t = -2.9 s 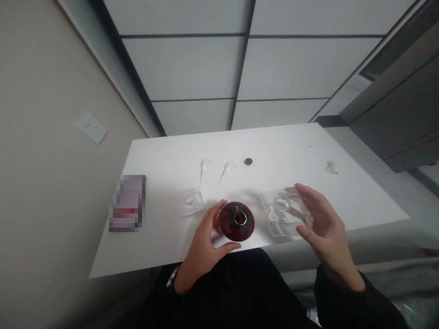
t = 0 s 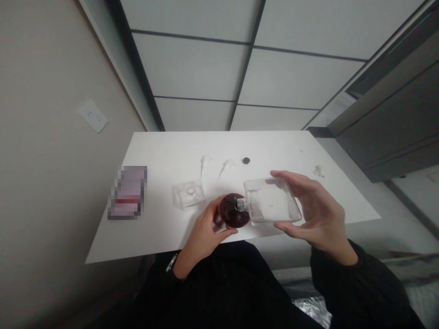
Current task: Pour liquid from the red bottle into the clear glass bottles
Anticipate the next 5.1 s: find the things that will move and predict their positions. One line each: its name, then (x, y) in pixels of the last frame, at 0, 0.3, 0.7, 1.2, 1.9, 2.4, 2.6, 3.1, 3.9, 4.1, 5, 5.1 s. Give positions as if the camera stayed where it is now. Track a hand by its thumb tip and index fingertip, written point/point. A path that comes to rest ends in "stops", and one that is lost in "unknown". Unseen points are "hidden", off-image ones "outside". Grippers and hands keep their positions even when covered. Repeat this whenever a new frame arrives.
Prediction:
clear square glass bottle: (271, 201) (270, 200) (268, 200) (265, 199) (262, 202) (265, 200) (271, 202) (272, 215) (283, 206) (275, 207) (271, 204) (269, 204)
right hand: (268, 221)/(283, 176) (269, 221)/(280, 173) (265, 223)/(273, 168) (261, 222)/(255, 169) (254, 216)/(237, 171) (263, 216)/(251, 170) (270, 224)/(279, 173) (271, 231)/(282, 199) (280, 228)/(295, 183) (275, 231)/(289, 187) (266, 227)/(251, 184) (262, 229)/(244, 188)

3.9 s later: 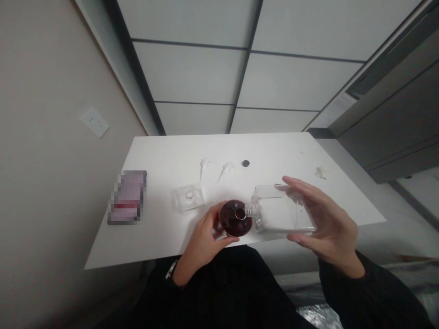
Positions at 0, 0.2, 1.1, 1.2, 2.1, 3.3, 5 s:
clear square glass bottle: (281, 210) (273, 211) (266, 209) (265, 210) (272, 211) (240, 187) (212, 191)
left hand: (237, 238)/(227, 203) (237, 238)/(227, 203) (239, 234)/(228, 206) (240, 234)/(229, 206) (238, 237)/(228, 204) (197, 213)/(185, 179) (206, 214)/(199, 174)
right hand: (279, 233)/(293, 187) (274, 236)/(286, 191) (263, 232)/(246, 189) (259, 235)/(239, 193) (272, 235)/(275, 201) (241, 198)/(243, 176) unknown

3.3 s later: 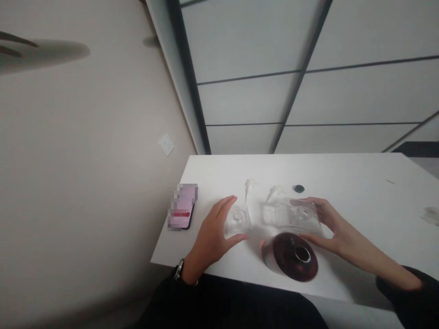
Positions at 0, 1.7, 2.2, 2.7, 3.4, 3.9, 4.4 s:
dark red bottle: (292, 256) (292, 256) (305, 244) (320, 232) (302, 207) stops
clear square glass bottle: (296, 217) (262, 213) stops
clear square glass bottle: (237, 220) (237, 215) (239, 216) (238, 215) (240, 213) (242, 209) (244, 211)
crumpled white tissue: (431, 216) (431, 216) (431, 216) (431, 216) (431, 216) (431, 216) (409, 222)
left hand: (245, 234)/(236, 198) (252, 238)/(247, 194) (252, 237)/(246, 194) (250, 236)/(247, 195) (245, 226)/(248, 200) (250, 219)/(247, 186) (251, 219)/(248, 185)

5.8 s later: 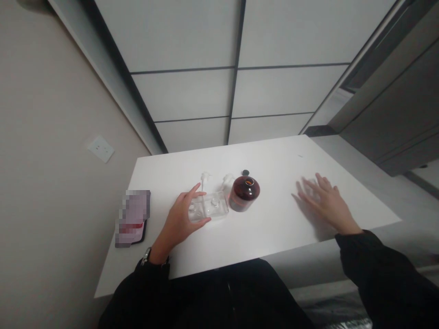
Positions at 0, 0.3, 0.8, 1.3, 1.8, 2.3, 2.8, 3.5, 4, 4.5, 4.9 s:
dark red bottle: (244, 193) (244, 193) (244, 193) (246, 192) (270, 220) (265, 237) (261, 236) (260, 234) stops
clear square glass bottle: (198, 208) (198, 208) (198, 206) (187, 215) (220, 238) (230, 240) stops
left hand: (207, 216)/(201, 184) (207, 216)/(204, 185) (208, 216)/(203, 185) (196, 223)/(181, 197) (225, 255)/(213, 225) (236, 257)/(223, 223) (237, 258)/(223, 224) (239, 258)/(224, 224) stops
right hand: (298, 193)/(301, 183) (257, 171)/(251, 168) (239, 169)/(231, 169) (235, 207)/(241, 178) (258, 238)/(263, 201) (258, 258)/(260, 217) (257, 253)/(251, 215) (260, 250)/(250, 214) (261, 250)/(246, 214) (260, 243)/(245, 212) (259, 244)/(250, 218)

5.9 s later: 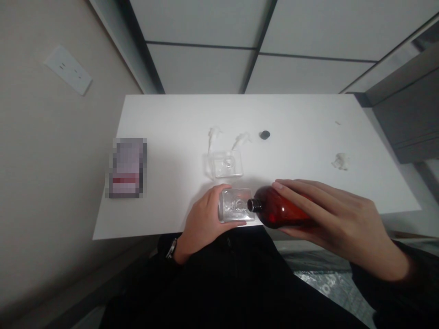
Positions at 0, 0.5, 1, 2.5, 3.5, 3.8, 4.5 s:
dark red bottle: (285, 207) (285, 206) (286, 207) (291, 205) (291, 205) (293, 205) (297, 207)
right hand: (281, 218)/(275, 187) (283, 217)/(274, 187) (283, 219)/(277, 182) (293, 217)/(281, 178) (291, 217)/(282, 185) (294, 217)/(284, 186) (296, 216)/(284, 182)

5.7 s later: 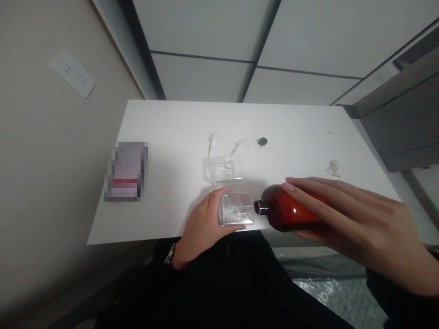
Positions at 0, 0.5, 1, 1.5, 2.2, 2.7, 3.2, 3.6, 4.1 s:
dark red bottle: (294, 207) (295, 207) (297, 208) (296, 207) (294, 207) (294, 207) (292, 206) (303, 209) (321, 225)
clear square glass bottle: (236, 209) (236, 208) (236, 209) (236, 209) (236, 209) (236, 209) (236, 209) (234, 208) (193, 193)
left hand: (241, 226)/(230, 192) (242, 226)/(230, 192) (242, 226)/(230, 191) (242, 227)/(230, 191) (241, 226)/(230, 192) (243, 226)/(231, 192) (242, 227)/(230, 192) (240, 225)/(229, 193) (203, 204)/(187, 180)
right hand: (296, 215)/(283, 186) (298, 214)/(286, 184) (301, 217)/(291, 185) (301, 216)/(290, 185) (301, 216)/(287, 185) (301, 216)/(289, 189) (296, 217)/(285, 186) (284, 224)/(300, 177) (297, 234)/(330, 199)

